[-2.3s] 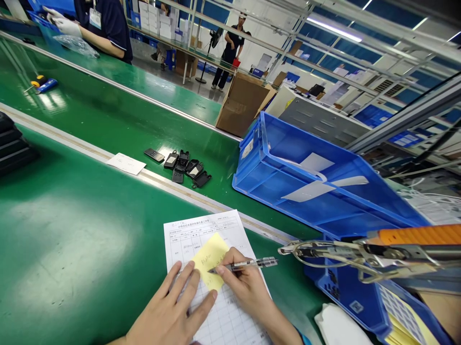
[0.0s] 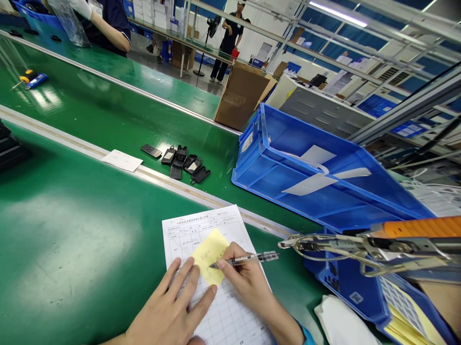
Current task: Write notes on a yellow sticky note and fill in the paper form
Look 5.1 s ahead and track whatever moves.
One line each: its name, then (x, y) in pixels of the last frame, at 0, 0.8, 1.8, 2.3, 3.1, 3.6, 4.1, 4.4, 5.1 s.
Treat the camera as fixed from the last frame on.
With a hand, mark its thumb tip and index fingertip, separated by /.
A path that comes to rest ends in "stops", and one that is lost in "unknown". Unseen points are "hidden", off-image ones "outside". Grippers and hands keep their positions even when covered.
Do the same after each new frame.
left hand: (196, 327)/(216, 288) (193, 326)/(217, 288) (186, 326)/(216, 288) (187, 325)/(215, 288) stops

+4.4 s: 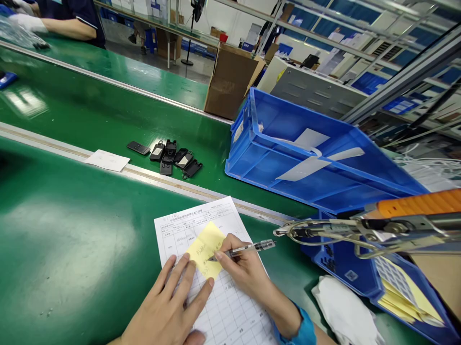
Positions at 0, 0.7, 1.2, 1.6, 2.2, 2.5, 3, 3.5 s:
clear pen with black grip: (241, 250) (245, 250) (243, 250) (242, 250) (242, 250) (243, 250) (242, 250) (250, 243)
right hand: (214, 250)/(226, 262) (218, 248)/(227, 261) (217, 250)/(227, 261) (217, 251)/(227, 262) (217, 251)/(227, 262) (217, 250)/(229, 262) (217, 250)/(229, 261) (225, 242)/(234, 255)

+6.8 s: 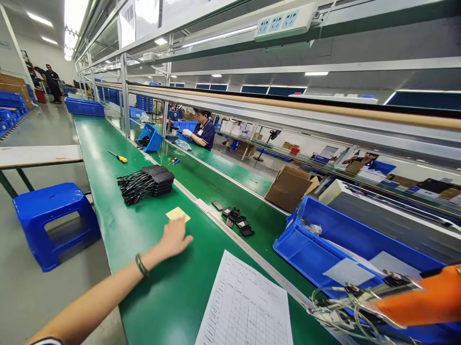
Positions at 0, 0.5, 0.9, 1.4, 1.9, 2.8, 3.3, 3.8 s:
yellow sticky note: (178, 216) (186, 221) (223, 258) (258, 342) (272, 337) (278, 338) (274, 331) (216, 227)
white paper form: hidden hidden hidden (261, 326) (261, 326) (261, 326) (261, 326) (249, 325)
left hand: (193, 242)/(189, 220) (182, 220)/(180, 215) (216, 258)/(220, 246) outside/(264, 316) outside/(262, 300) (271, 344)/(243, 332) (262, 320)/(240, 316) (212, 231)/(206, 233)

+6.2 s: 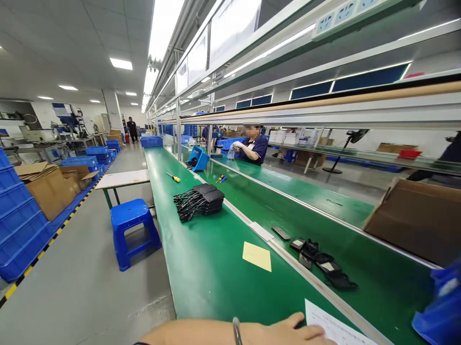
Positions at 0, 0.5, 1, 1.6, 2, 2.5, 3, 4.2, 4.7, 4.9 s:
white paper form: (333, 332) (333, 332) outside outside outside outside outside stops

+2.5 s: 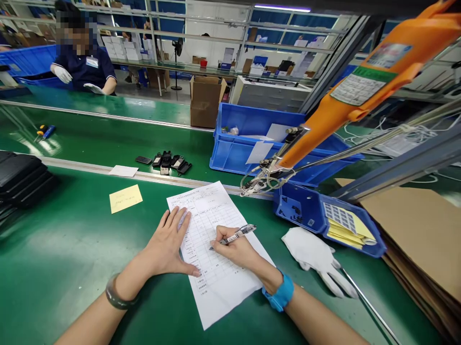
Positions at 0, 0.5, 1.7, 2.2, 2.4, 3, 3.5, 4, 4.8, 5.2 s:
clear pen with black grip: (233, 237) (232, 238) (234, 238) (246, 226) (246, 220) (238, 225) stops
right hand: (212, 244)/(223, 246) (211, 245)/(222, 247) (214, 243)/(225, 246) (222, 224)/(223, 223) (225, 227)/(231, 230) (220, 233)/(232, 235) (221, 234)/(235, 235) (223, 233)/(235, 234) stops

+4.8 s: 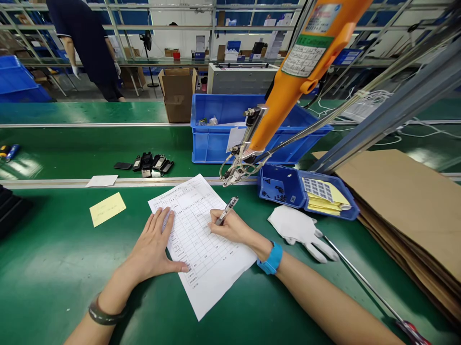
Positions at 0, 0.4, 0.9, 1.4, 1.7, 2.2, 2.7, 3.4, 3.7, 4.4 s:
right hand: (211, 226)/(221, 226) (213, 226)/(221, 226) (212, 223)/(223, 224) (212, 224)/(222, 224) (213, 224)/(223, 224) (214, 226)/(224, 224) (217, 222)/(226, 221) stops

